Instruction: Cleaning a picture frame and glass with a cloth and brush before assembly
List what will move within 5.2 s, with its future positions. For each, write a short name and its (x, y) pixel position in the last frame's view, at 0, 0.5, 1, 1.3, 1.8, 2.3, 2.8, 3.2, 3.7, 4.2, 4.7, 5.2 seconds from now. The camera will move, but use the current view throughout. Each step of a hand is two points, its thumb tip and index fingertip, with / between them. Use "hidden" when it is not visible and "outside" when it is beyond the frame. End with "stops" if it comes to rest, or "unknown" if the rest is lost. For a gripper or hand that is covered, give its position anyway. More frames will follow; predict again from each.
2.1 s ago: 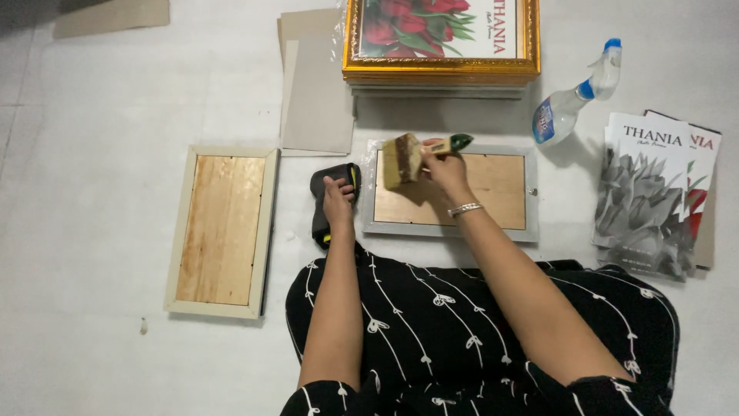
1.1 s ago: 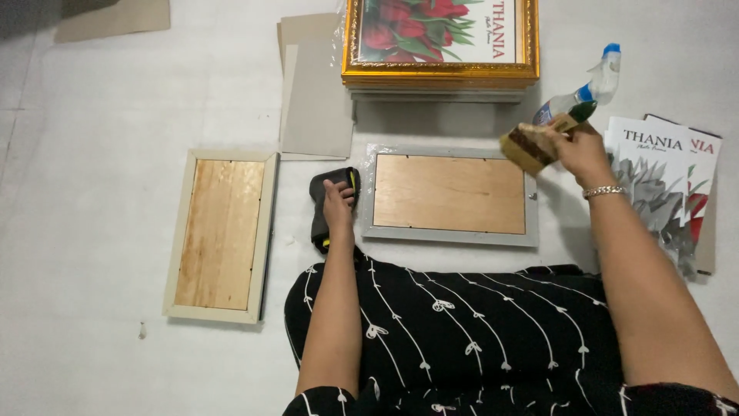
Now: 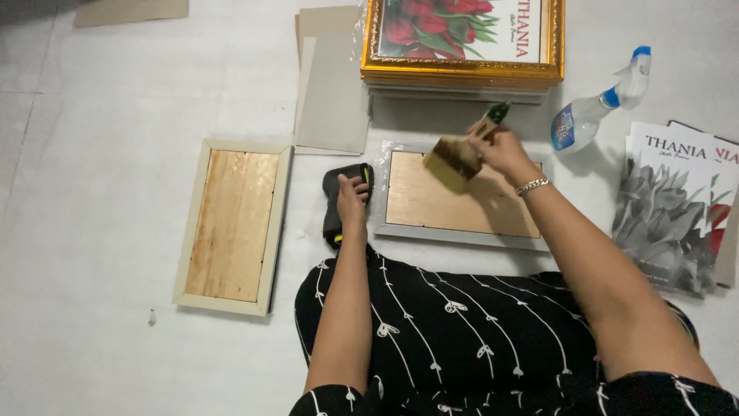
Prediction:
wide paintbrush with green-tipped handle: (465, 153) (428, 188) (407, 208) (423, 123) (498, 160) (446, 171) (528, 188) (469, 192) (487, 203) (523, 229) (584, 178) (541, 161)
left hand: (340, 175)/(360, 179) (340, 176)/(362, 179) (342, 174)/(363, 177) (342, 175)/(362, 178) (342, 175)/(362, 178) (342, 173)/(361, 178) (343, 174)/(362, 179) (345, 183)/(357, 186) (349, 196)/(359, 195) (350, 224)/(352, 218) (351, 204)/(361, 204) (356, 205)/(365, 208)
right hand: (465, 140)/(469, 136) (426, 173)/(428, 170) (404, 199)/(401, 188) (415, 115)/(425, 107) (498, 157)/(507, 153) (451, 167)/(459, 159) (538, 186)/(543, 183) (474, 188)/(479, 188) (489, 210)/(495, 209) (528, 231)/(538, 217) (588, 169)/(587, 180) (543, 156)/(551, 163)

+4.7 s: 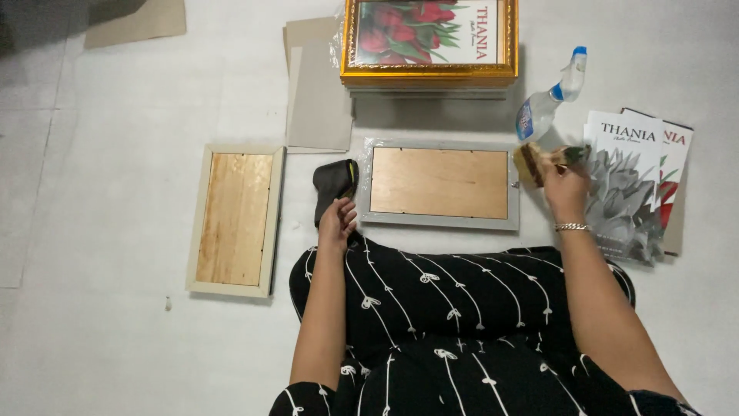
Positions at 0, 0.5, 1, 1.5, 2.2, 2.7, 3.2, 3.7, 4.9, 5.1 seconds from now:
wide paintbrush with green-tipped handle: (547, 162) (508, 149) (458, 165) (412, 190) (387, 159) (481, 154) (552, 173) (553, 192) stops
left hand: (335, 199)/(346, 199) (341, 200)/(351, 202) (343, 200)/(352, 203) (343, 200)/(352, 202) (344, 200)/(353, 203) (343, 199)/(352, 202) (344, 199)/(348, 202) (343, 201)/(345, 200) (377, 212)/(367, 195) (397, 218)/(398, 202)
right hand: (549, 153)/(551, 164) (508, 143)/(517, 150) (458, 161)/(462, 158) (412, 182)/(412, 178) (384, 157)/(391, 148) (485, 156)/(490, 159) (547, 184)/(542, 183) (539, 210)/(538, 198) (472, 232)/(476, 215) (472, 233)/(474, 216)

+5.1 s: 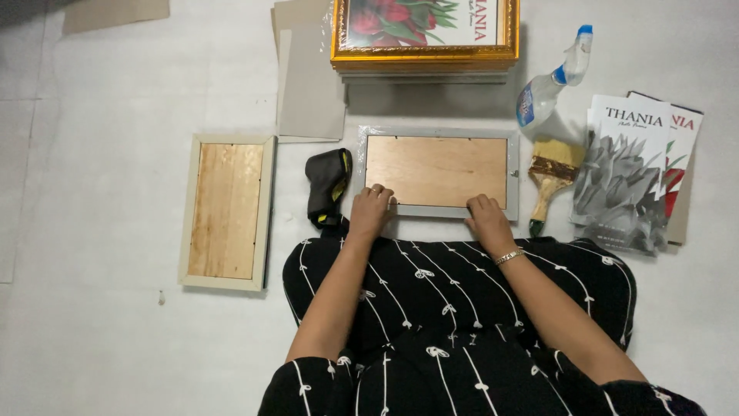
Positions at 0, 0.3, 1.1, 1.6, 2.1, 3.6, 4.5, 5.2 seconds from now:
left hand: (391, 210)/(391, 194) (397, 203)/(397, 200) (401, 201)/(398, 201) (399, 212)/(379, 180) (366, 187)/(336, 180) (372, 193)/(341, 173) stops
right hand: (468, 223)/(469, 206) (466, 221)/(469, 208) (473, 202)/(478, 195) (494, 163)/(497, 152) (466, 145)/(470, 131) (393, 143)/(395, 132) (364, 168)/(356, 165) (503, 197)/(499, 189)

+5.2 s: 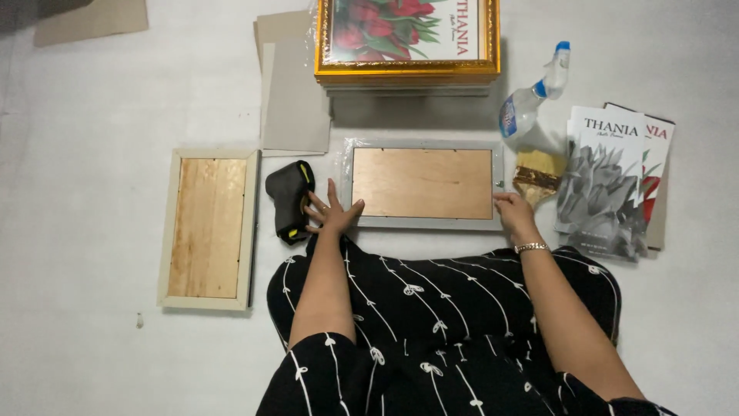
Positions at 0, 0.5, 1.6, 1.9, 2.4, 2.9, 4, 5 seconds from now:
plywood backing board: (423, 183) (423, 183) (423, 183) (423, 183) (423, 183) (425, 185) (449, 155) (425, 97)
left hand: (363, 197)/(330, 180) (354, 206)/(339, 200) (372, 227)/(344, 191) stops
right hand: (497, 204)/(492, 195) (491, 210)/(488, 198) (493, 209)/(493, 205) (486, 214)/(490, 201) (491, 207)/(490, 199) (498, 204)/(493, 208) (531, 160)/(524, 163) (523, 68)/(505, 86)

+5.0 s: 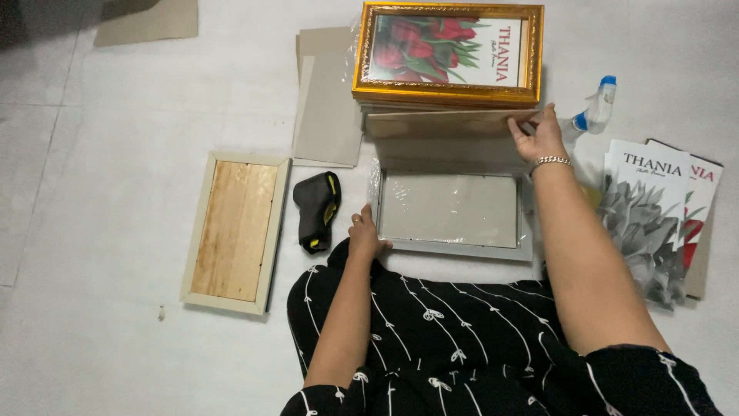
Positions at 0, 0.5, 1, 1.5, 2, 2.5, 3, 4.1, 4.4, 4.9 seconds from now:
plywood backing board: (453, 122) (446, 164) (451, 157) (453, 124) stops
clear plastic film: (448, 211) (448, 211) (448, 211) (448, 211) (448, 211) (450, 209) (453, 210) (588, 216) stops
left hand: (391, 247)/(367, 207) (391, 247)/(366, 207) (393, 247)/(367, 207) (394, 247)/(368, 206) (393, 245)/(367, 204) (407, 251)/(397, 219) (409, 250)/(404, 221) (400, 238)/(388, 216) (390, 234)/(377, 211) (389, 236)/(378, 211)
right hand: (556, 101)/(535, 116) (519, 162)/(513, 174) (507, 163)/(503, 169) (522, 108)/(514, 118) (505, 217)/(515, 208) (485, 230)/(494, 219) (446, 235)/(441, 221) (579, 214)/(604, 201) (524, 233)/(520, 227) (523, 242)/(514, 235)

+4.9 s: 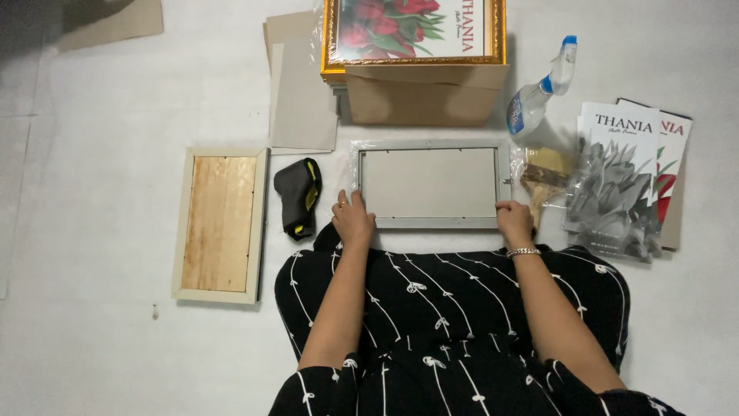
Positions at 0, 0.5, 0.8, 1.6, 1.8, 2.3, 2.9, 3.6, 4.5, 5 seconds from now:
wide paintbrush with green-tipped handle: (543, 187) (543, 187) (543, 187) (543, 187) (543, 187) (543, 187) (543, 187) (548, 194) (674, 179) (498, 197)
grey cardboard sheet: (428, 184) (428, 184) (427, 183) (467, 166) (400, 158) (317, 123) (307, 100) stops
left hand: (372, 217)/(359, 193) (371, 217)/(362, 196) (371, 217)/(362, 197) (370, 201)/(361, 194) (358, 196)/(342, 197) (339, 192)/(337, 197) (341, 198)/(353, 194) (358, 208)/(351, 203) (349, 208)/(339, 201) (350, 202)/(328, 199)
right hand: (504, 212)/(495, 207) (497, 213)/(491, 207) (488, 198)/(498, 198) (532, 192)/(535, 188) (460, 197)/(462, 184) (326, 179)/(326, 175) (330, 165)/(333, 167) (523, 228)/(550, 226) (704, 179)/(718, 165) (504, 188)/(511, 174)

